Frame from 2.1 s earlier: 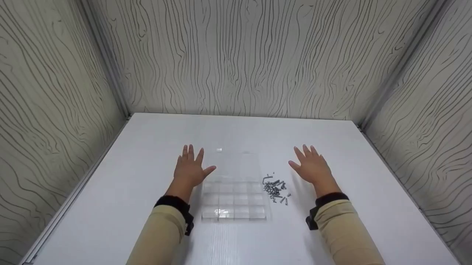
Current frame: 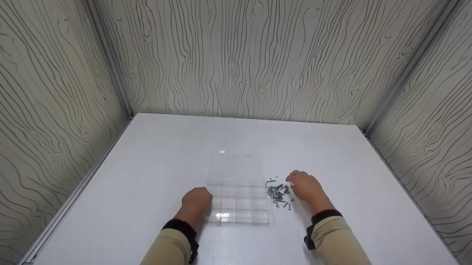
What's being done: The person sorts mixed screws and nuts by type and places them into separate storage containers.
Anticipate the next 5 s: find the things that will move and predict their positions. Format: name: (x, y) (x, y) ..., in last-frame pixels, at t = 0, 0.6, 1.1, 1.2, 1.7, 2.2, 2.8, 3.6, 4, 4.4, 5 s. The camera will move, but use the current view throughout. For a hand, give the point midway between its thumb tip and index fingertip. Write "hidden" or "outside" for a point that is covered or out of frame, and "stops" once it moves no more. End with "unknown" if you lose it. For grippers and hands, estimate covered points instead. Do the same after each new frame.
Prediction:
small silver screw: hidden hidden hidden hidden (277, 182) (263, 189) (258, 194) stops
short metal screw: hidden hidden hidden hidden hidden hidden hidden hidden (274, 187) (264, 186) (263, 189)
right hand: (294, 189) (291, 196) (290, 195) (290, 194) (285, 190) (269, 194) (275, 191) (283, 202) (279, 196) (268, 192) (268, 192)

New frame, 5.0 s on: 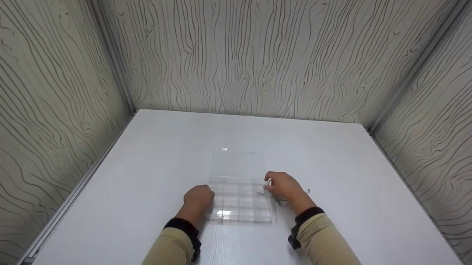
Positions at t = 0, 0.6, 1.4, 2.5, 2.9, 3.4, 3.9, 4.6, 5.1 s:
thin silver screw: hidden hidden (281, 194) (258, 185) (259, 184) (256, 189) stops
right hand: (271, 191) (287, 200) (289, 204) (267, 193) (268, 193) (269, 191) (284, 186) (286, 193) (289, 196)

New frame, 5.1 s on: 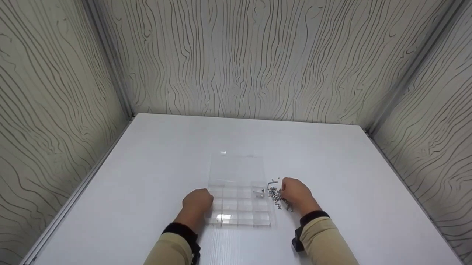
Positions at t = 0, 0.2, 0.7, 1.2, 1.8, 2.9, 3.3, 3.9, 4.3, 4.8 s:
long dark bolt: (282, 191) (280, 189) (266, 182) (259, 187) (256, 190) stops
tiny silver fastener: hidden hidden hidden hidden hidden (274, 190) (265, 183) (248, 186) hidden hidden
left hand: (214, 207) (214, 207) (214, 207) (213, 213) stops
right hand: (288, 198) (288, 197) (274, 192) (267, 195) (276, 192) (280, 199) (271, 190) (254, 193) (258, 190) (275, 187)

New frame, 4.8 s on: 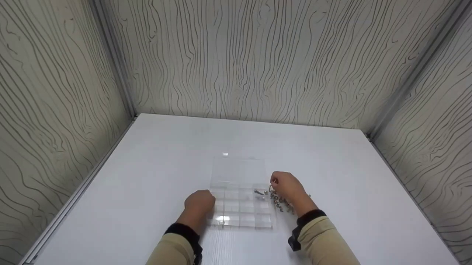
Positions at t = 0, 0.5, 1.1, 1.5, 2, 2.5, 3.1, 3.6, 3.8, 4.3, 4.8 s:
stubby metal screw: hidden hidden (273, 194) (270, 189) (264, 199) (258, 200) stops
small metal nut: hidden hidden hidden hidden hidden hidden hidden (279, 206) (278, 205) (265, 189) (252, 191)
right hand: (277, 190) (281, 203) (279, 203) (277, 197) (272, 207) (274, 204) (287, 212) (287, 214) (286, 212) (271, 197) (258, 197)

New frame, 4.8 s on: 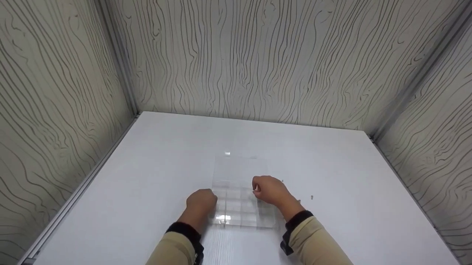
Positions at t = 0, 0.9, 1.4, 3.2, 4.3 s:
tiny silver fastener: hidden hidden (277, 199) (255, 190) hidden
right hand: (260, 197) (278, 196) (283, 208) (261, 196) (281, 196)

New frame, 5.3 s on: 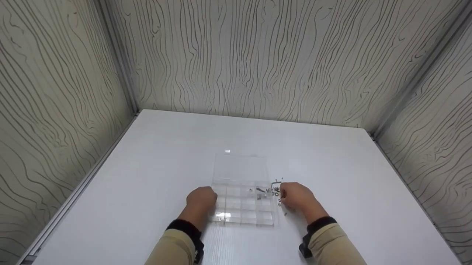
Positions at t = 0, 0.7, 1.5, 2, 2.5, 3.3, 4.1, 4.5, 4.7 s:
small metal nut: hidden (281, 198) (263, 184) (254, 187) stops
small metal fastener: hidden hidden hidden hidden hidden hidden (277, 189) (270, 183) (261, 183)
right hand: (289, 205) (288, 206) (270, 191) (260, 193) (267, 191) (282, 201) (283, 197) (276, 191) (268, 190)

